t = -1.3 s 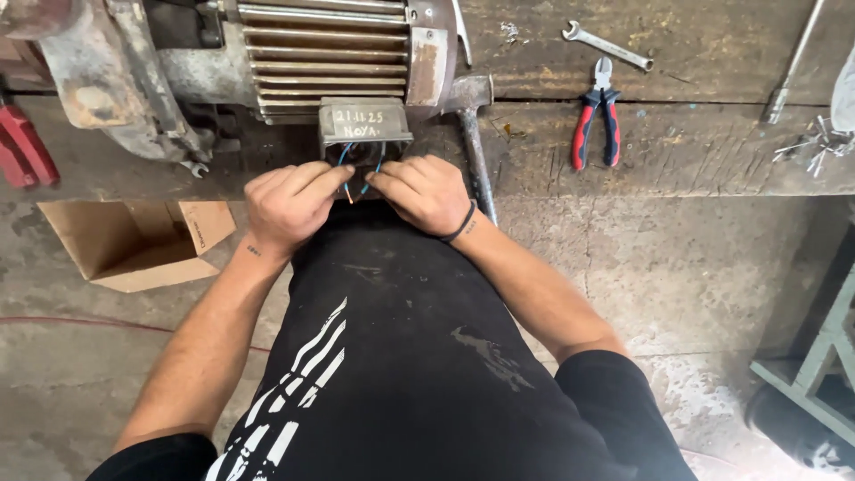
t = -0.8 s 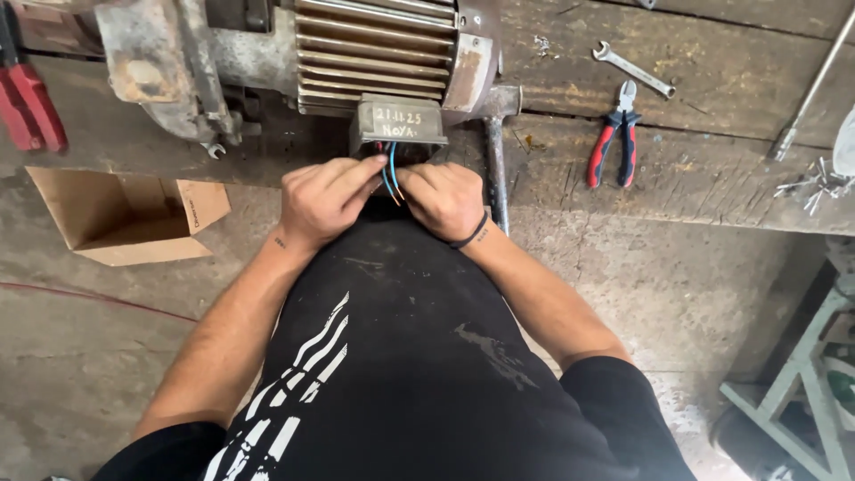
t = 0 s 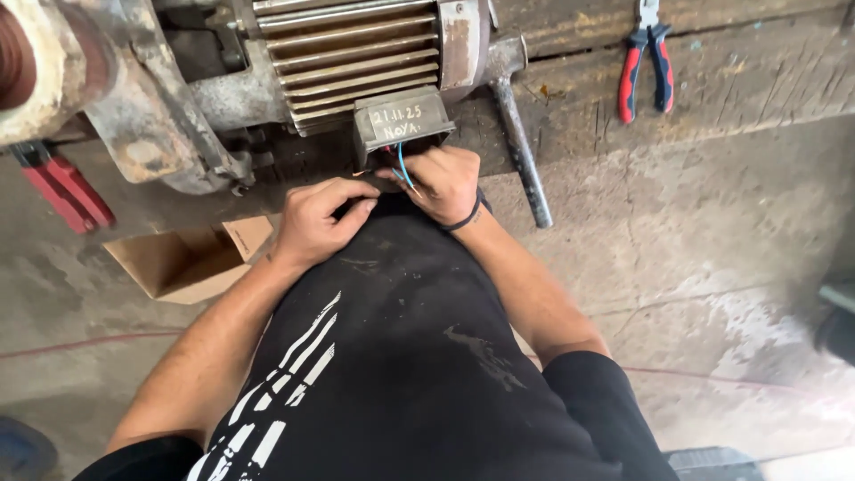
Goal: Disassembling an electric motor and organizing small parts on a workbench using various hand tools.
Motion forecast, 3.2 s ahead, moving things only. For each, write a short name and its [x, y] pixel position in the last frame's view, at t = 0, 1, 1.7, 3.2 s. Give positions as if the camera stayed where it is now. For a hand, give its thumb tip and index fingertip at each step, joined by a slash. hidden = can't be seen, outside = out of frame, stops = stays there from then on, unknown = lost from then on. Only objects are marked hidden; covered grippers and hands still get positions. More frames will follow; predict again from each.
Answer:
blue, black and red motor wires: [398, 163] [404, 160] [385, 163] [393, 146]
left hand: [372, 197]/[377, 189] [389, 236]/[370, 172] [420, 189]/[371, 149] [406, 208]/[378, 162]
right hand: [388, 172]/[396, 168] [390, 169]/[400, 170] [392, 171]/[399, 164] [430, 175]/[383, 156]

